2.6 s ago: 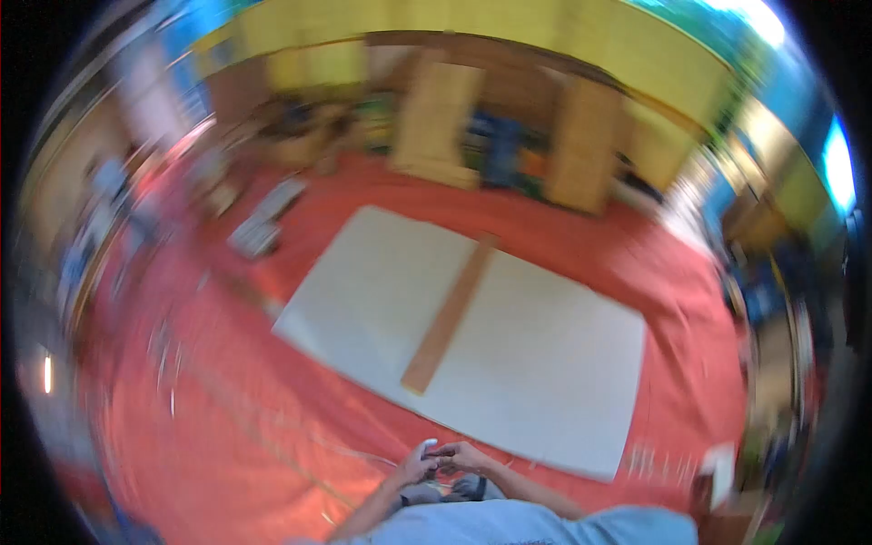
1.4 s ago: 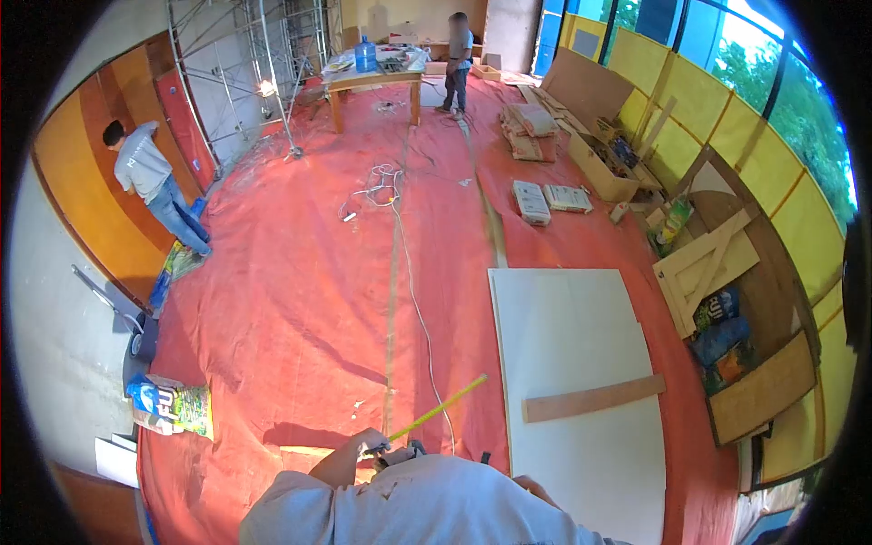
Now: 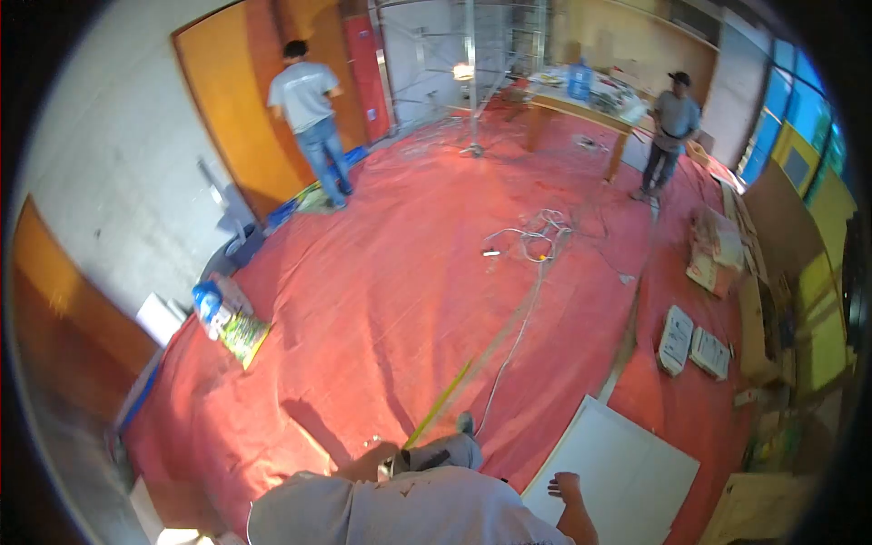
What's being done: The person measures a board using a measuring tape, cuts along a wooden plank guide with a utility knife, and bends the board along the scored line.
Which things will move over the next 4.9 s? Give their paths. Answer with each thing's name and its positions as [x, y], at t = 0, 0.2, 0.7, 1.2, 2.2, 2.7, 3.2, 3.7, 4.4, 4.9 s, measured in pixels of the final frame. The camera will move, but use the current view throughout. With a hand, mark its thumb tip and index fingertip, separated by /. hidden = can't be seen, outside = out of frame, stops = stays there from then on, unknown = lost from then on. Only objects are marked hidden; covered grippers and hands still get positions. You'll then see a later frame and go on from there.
yellow tape measure: [395, 461] [414, 437] [493, 307] [499, 354] [523, 308] [526, 298] [533, 288] [535, 268] [545, 398] [536, 476]
blue and black utility knife: hidden hidden hidden hidden [673, 202] [676, 249] [683, 295] [651, 398] outside outside
left hand: [407, 450]/[405, 455] [425, 428]/[423, 434] [505, 305]/[501, 307] [506, 345]/[504, 350] [527, 303]/[530, 309] [530, 288]/[531, 294] [534, 289]/[531, 293] [543, 282]/[537, 282] [547, 411]/[538, 405] [528, 486]/[523, 478]
right hand: [557, 475]/[552, 477] [554, 452]/[550, 455] [579, 397]/[576, 404] [639, 317]/[634, 327] [660, 214]/[655, 219] [682, 245]/[672, 241] [690, 298]/[684, 296] [646, 409]/[644, 405] outside outside

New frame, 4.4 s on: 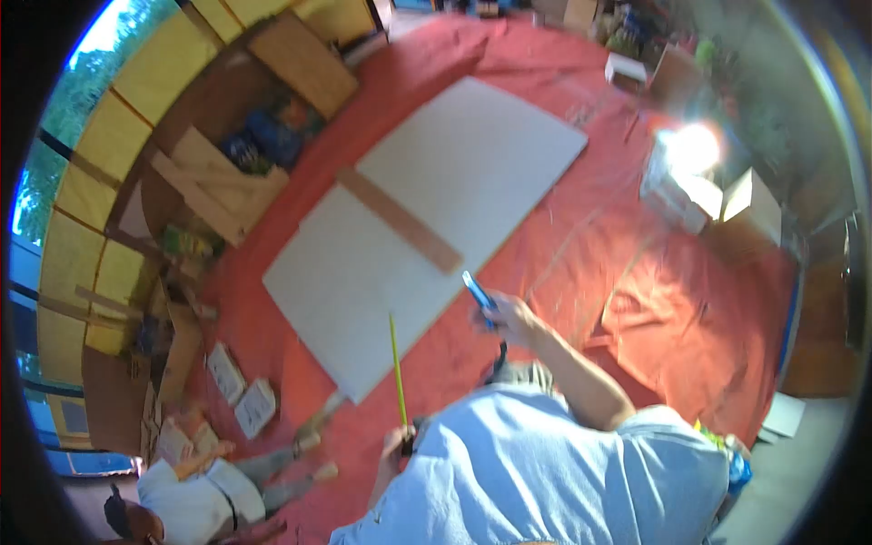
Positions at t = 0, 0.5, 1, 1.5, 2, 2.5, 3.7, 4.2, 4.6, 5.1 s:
yellow tape measure: [407, 443] [427, 364] [476, 243] [518, 205] [516, 217] [468, 254] [434, 255] [429, 289] [433, 305] [433, 279]
blue and black utility knife: [480, 296] [579, 224] [638, 137] [594, 145] [572, 159] [540, 159] [428, 213] [427, 249] [436, 206] [467, 145]
long wooden plank: [399, 218] [399, 218] [399, 218] [399, 218] [399, 218] [399, 218] [417, 230] [397, 251] [380, 251] [380, 251]
left hand: [408, 430]/[415, 436] [435, 355]/[440, 364] [483, 231]/[485, 239] [521, 198]/[520, 209] [518, 213]/[518, 223] [466, 244]/[472, 250] [427, 248]/[432, 249] [421, 284]/[425, 283] [423, 302]/[429, 300] [423, 274]/[429, 272]
right hand: [487, 306]/[476, 298] [585, 234]/[575, 239] [641, 151]/[636, 156] [584, 149]/[584, 154] [565, 166]/[568, 168] [535, 168]/[537, 171] [429, 221]/[434, 222] [427, 254]/[432, 256] [427, 211]/[432, 217] [465, 149]/[466, 150]

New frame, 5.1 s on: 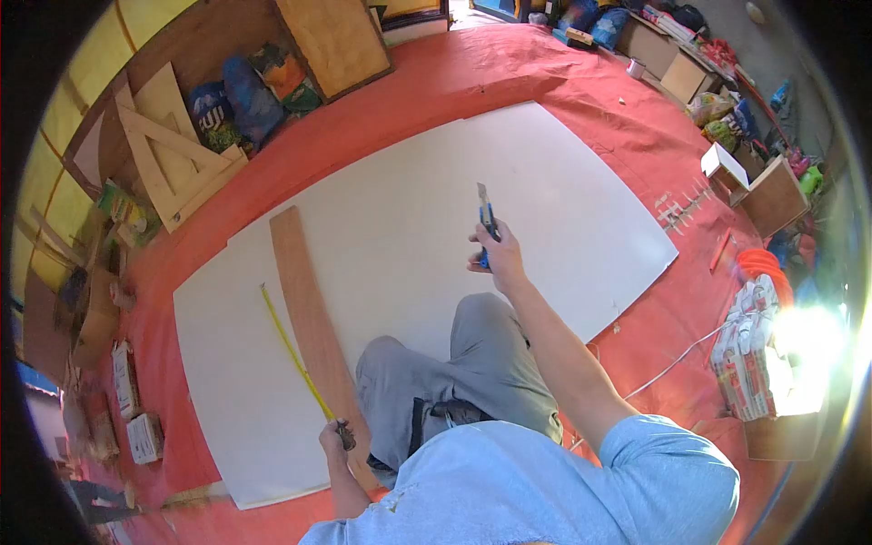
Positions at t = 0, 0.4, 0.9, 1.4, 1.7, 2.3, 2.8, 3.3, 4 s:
yellow tape measure: [345, 435] [311, 332] [308, 226] [373, 168] [379, 164] [368, 163] [299, 195] stops
blue and black utility knife: [486, 223] [468, 225] [412, 174] [410, 174] [409, 175] [408, 177] [405, 175] [401, 176] [390, 172]
left hand: [331, 420]/[341, 421] [311, 316]/[316, 323] [314, 216]/[312, 224] [381, 161]/[376, 167] [384, 161]/[380, 165] [374, 160]/[368, 166] [304, 193]/[299, 198] stops
right hand: [479, 227]/[480, 227] [466, 235]/[476, 229] [418, 184]/[423, 176] [410, 180]/[419, 175] [410, 182]/[418, 176] [410, 185]/[418, 178] [407, 183]/[416, 176] [407, 184]/[415, 176] [357, 141]/[369, 135]

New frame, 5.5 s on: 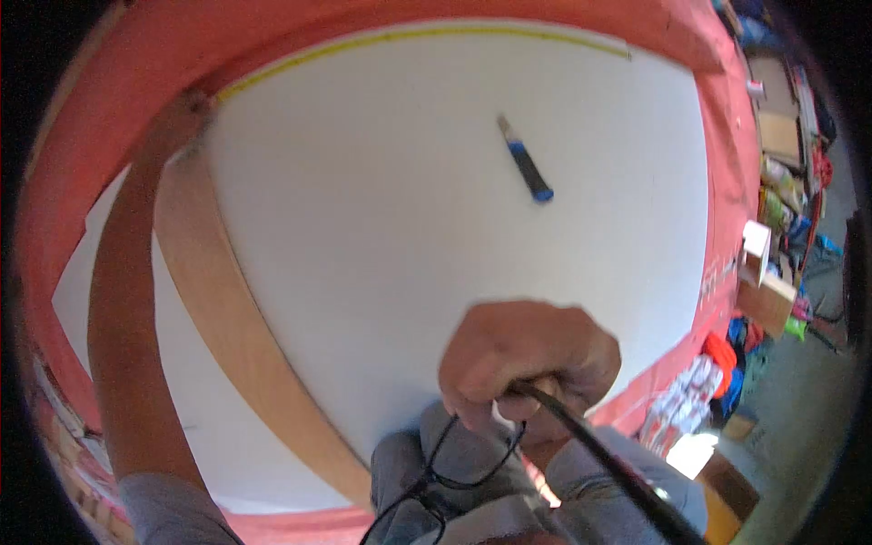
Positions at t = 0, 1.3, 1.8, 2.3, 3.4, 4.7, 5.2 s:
blue and black utility knife: [525, 162] [517, 146] [390, 130] [303, 82] [297, 75] [300, 67] [296, 66]
left hand: [208, 98]/[200, 96] [219, 101]/[209, 102] [216, 97]/[206, 102] [220, 100]/[209, 111] stops
right hand: [488, 450]/[444, 409] [505, 161]/[538, 147] [393, 117]/[395, 116] [307, 88]/[315, 83] [303, 80]/[307, 83] [305, 74]/[311, 70] [300, 75]/[309, 69]

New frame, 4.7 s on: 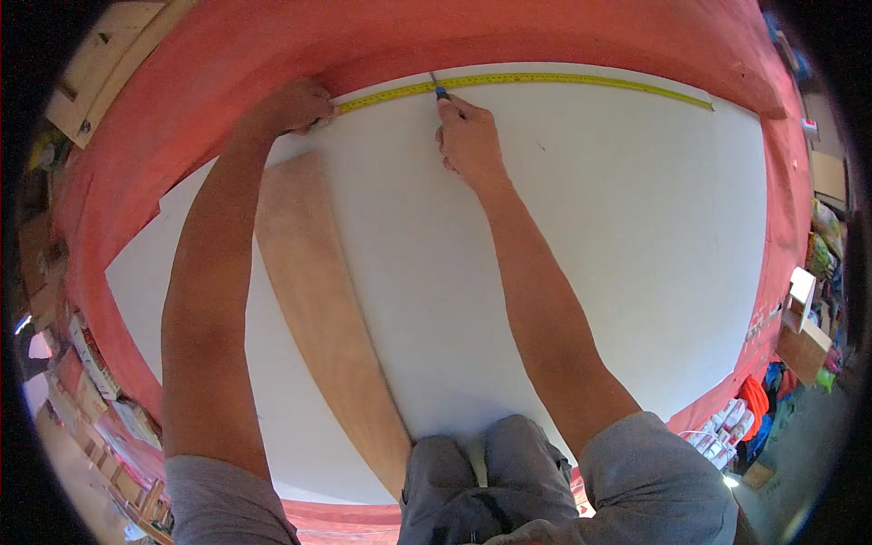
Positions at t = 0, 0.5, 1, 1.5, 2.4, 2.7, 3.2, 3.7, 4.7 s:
yellow tape measure: [322, 114] [325, 115] [323, 118] [325, 117] [458, 206] [475, 271] [365, 432] [383, 449] [378, 440]
blue and black utility knife: [443, 98] [441, 98] [440, 96] [583, 271] [573, 245] [593, 294] [602, 348] [591, 361] [593, 367]
left hand: [336, 107]/[319, 118] [334, 112]/[322, 119] [334, 114]/[314, 123] [337, 119]/[318, 123] [460, 215]/[450, 218] [489, 278]/[471, 277] [371, 430]/[365, 426] [373, 433]/[378, 431] [372, 427]/[379, 429]
right hand: [441, 103]/[440, 96] [437, 104]/[440, 96] [439, 98]/[436, 100] [582, 257]/[578, 260] [567, 237]/[565, 230] [597, 283]/[586, 274] [591, 349]/[600, 347] [585, 371]/[610, 363] [589, 377]/[607, 369]

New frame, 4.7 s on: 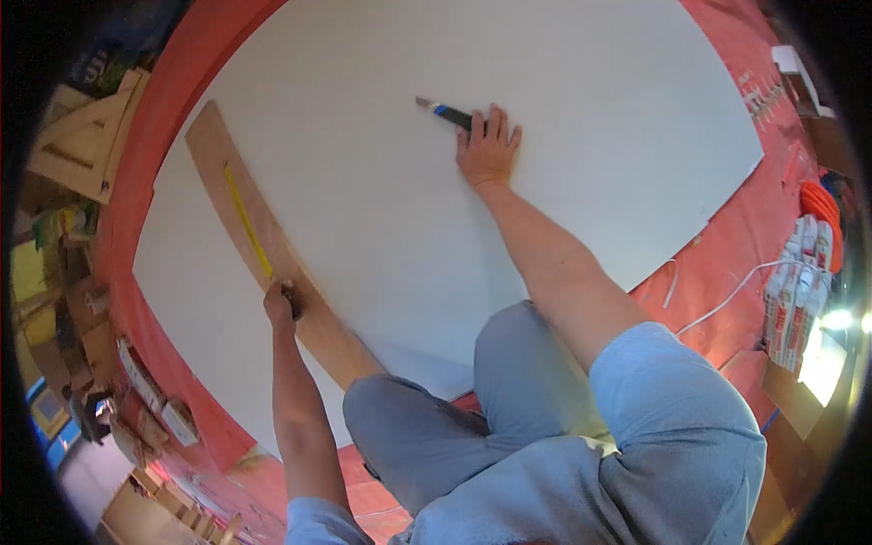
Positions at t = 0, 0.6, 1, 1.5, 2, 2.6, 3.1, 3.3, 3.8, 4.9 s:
yellow tape measure: [290, 300] [334, 315] [473, 324] [500, 368] [461, 425] [432, 417] stops
blue and black utility knife: [451, 114] [504, 129] [549, 266] [651, 260] [678, 266] [630, 285] [507, 411] [504, 414] [510, 391] [508, 392]
left hand: [277, 280]/[288, 285] [323, 285]/[332, 294] [489, 284]/[487, 302] [521, 339]/[518, 348] [474, 403]/[477, 408] [448, 395]/[444, 401] stops
right hand: [460, 131]/[477, 112] [495, 153]/[508, 146] [530, 272]/[528, 272] [637, 256]/[630, 259] [667, 259]/[664, 266] [621, 288]/[621, 282] [494, 404]/[492, 405] [489, 401]/[489, 407] [505, 389]/[509, 397] [501, 394]/[503, 387]

